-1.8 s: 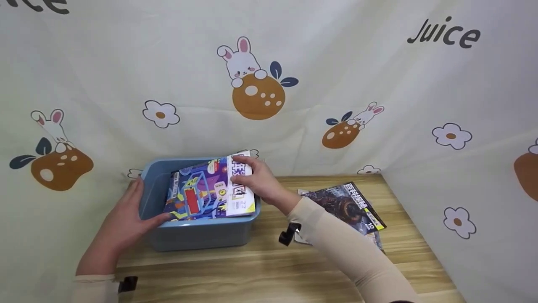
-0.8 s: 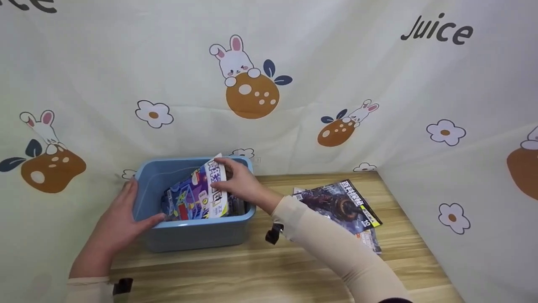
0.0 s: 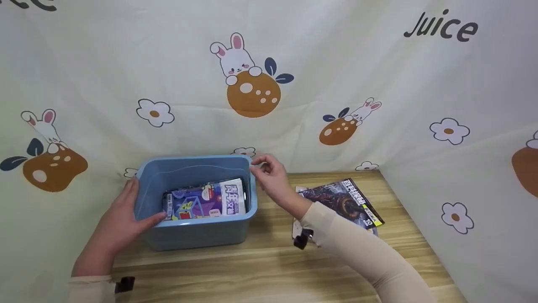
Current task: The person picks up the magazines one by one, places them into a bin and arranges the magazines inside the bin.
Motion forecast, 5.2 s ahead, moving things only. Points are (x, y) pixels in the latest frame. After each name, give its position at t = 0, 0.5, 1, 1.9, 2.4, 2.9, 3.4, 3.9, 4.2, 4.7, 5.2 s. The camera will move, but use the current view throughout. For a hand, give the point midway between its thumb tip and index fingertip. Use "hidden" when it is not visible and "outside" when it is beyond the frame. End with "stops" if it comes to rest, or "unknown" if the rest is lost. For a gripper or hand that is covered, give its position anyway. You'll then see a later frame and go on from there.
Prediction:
dark sci-fi magazine: (343, 205) (343, 205) (343, 205) (332, 209) (331, 209) (332, 208) (333, 210) (328, 206) (322, 202) (321, 193) (317, 183)
right hand: (247, 169) (309, 180) (340, 194) (342, 200) (341, 198) (340, 199) (343, 198) (344, 193) (343, 190) (343, 184) (345, 174)

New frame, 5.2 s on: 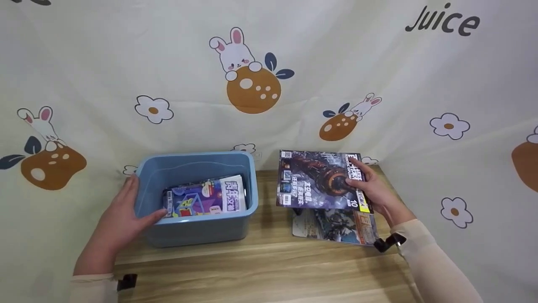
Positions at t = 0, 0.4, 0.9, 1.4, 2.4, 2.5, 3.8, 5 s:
dark sci-fi magazine: (322, 180) (318, 175) (307, 172) (287, 176) (252, 173) (247, 174) (209, 182) (200, 189)
right hand: (345, 169) (341, 166) (331, 162) (311, 163) (277, 158) (271, 158) (229, 161) (212, 173)

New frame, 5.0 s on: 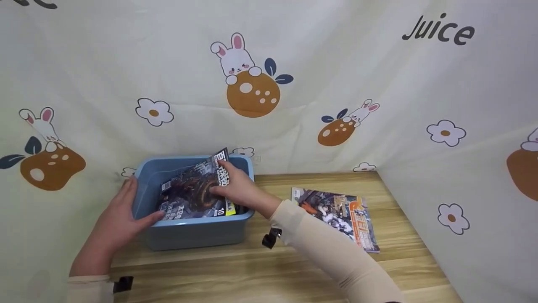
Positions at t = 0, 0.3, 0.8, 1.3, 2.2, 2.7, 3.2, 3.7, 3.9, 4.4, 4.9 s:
orange and white anime magazine: (335, 217) (335, 217) (335, 217) (335, 217) (335, 217) (333, 217) (331, 218) (330, 218) (330, 217) (329, 216) (326, 203)
right hand: (210, 176) (212, 171) (250, 174) (308, 194) (351, 219) (356, 219) (355, 221) (353, 216) (354, 214) (349, 211) (349, 197)

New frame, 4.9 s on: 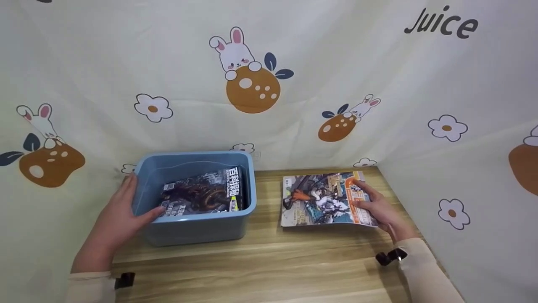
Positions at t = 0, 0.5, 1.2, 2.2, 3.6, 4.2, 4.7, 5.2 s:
orange and white anime magazine: (327, 199) (325, 191) (318, 177) (299, 169) (246, 175) (223, 177) (206, 178) (200, 181)
right hand: (349, 193) (352, 186) (348, 175) (331, 165) (277, 162) (255, 160) (236, 163) (225, 166)

